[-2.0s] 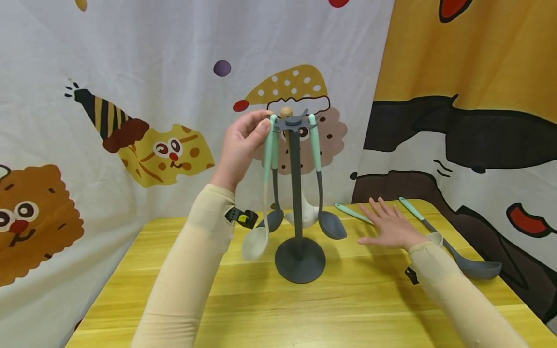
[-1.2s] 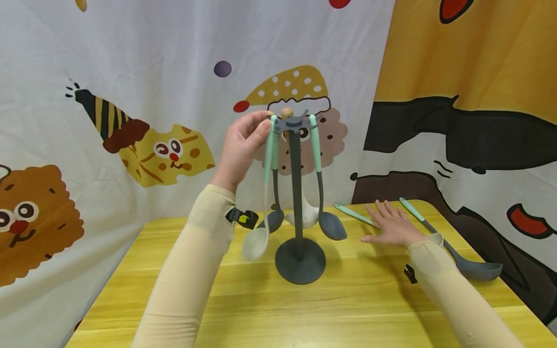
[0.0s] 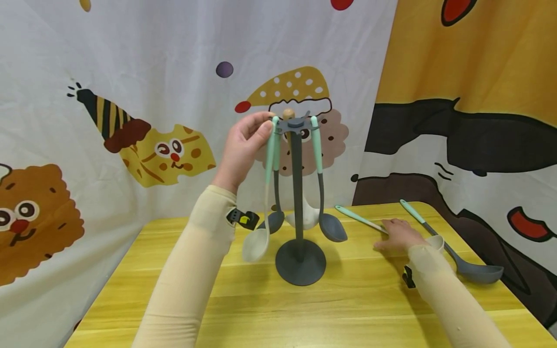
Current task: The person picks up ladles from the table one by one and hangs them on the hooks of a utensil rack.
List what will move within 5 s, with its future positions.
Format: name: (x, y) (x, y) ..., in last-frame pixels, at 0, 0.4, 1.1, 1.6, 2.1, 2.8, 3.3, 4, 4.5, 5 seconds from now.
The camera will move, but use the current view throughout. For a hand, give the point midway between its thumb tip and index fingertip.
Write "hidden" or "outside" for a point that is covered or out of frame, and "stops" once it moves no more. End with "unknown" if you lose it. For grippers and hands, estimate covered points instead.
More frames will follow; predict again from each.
white ladle with mint handle: (382, 230) (382, 230) (381, 232) (382, 234) (380, 224) (375, 213) (378, 206) (376, 200) (367, 202) (355, 206)
right hand: (380, 235) (386, 239) (390, 236) (390, 237) (386, 230) (382, 220) (384, 213) (378, 207) (368, 211) (355, 216)

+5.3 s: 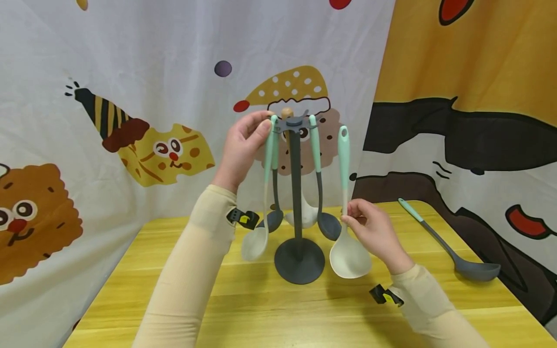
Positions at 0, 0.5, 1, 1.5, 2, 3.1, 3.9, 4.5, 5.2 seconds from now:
white ladle with mint handle: (345, 202) (337, 200) (333, 198) (331, 196) (324, 196) (310, 201) (302, 204) (300, 204) (297, 203)
right hand: (346, 217) (337, 218) (333, 217) (331, 215) (324, 216) (309, 221) (302, 223) (300, 222) (298, 220)

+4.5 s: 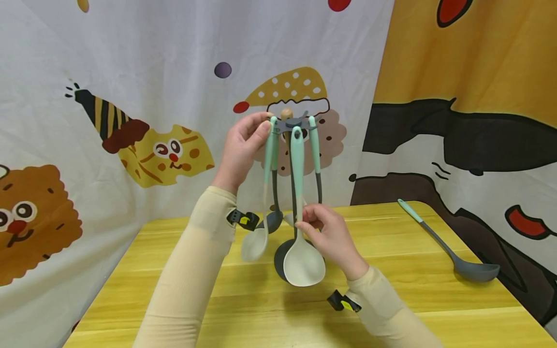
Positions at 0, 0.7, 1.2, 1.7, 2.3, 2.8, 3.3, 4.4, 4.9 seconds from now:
right hand: (300, 223) (297, 220) (295, 220) (296, 219) (301, 223) (306, 233) (317, 235) (337, 235) (344, 233)

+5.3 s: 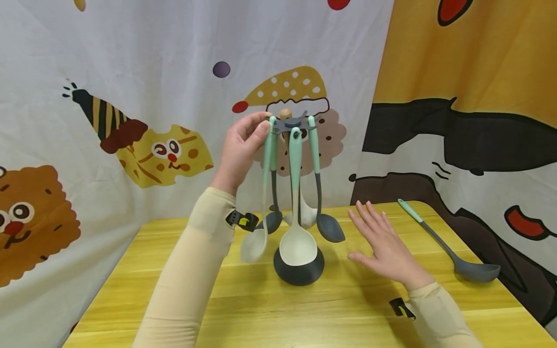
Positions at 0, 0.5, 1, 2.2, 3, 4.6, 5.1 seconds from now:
right hand: (351, 233) (364, 231) (383, 226) (420, 223) (431, 228) unknown

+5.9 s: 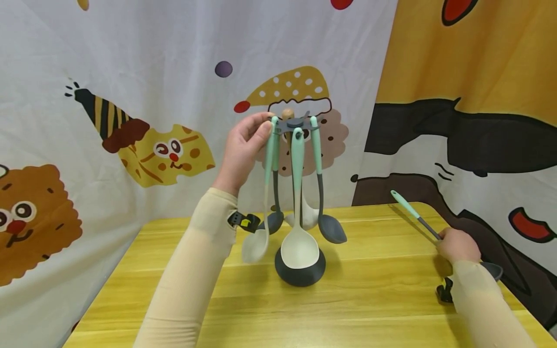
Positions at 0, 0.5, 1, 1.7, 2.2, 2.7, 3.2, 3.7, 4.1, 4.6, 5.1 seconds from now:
dark gray ladle with mint handle: (437, 236) (431, 227) (421, 220) (406, 208) (395, 202) (386, 196) (375, 194) (365, 195) (354, 196) (342, 196) (332, 198)
right hand: (445, 243) (437, 233) (428, 227) (410, 216) (399, 212) (389, 208) (376, 209) (365, 213) (356, 215) (343, 217) (334, 218)

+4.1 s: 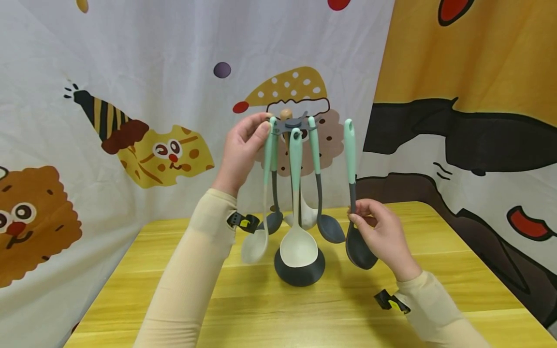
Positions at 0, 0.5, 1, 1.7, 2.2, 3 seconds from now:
dark gray ladle with mint handle: (352, 195) (340, 195) (330, 197) (322, 199) (319, 199) (315, 199)
right hand: (354, 215) (342, 217) (333, 218) (325, 218) (322, 219) (326, 221)

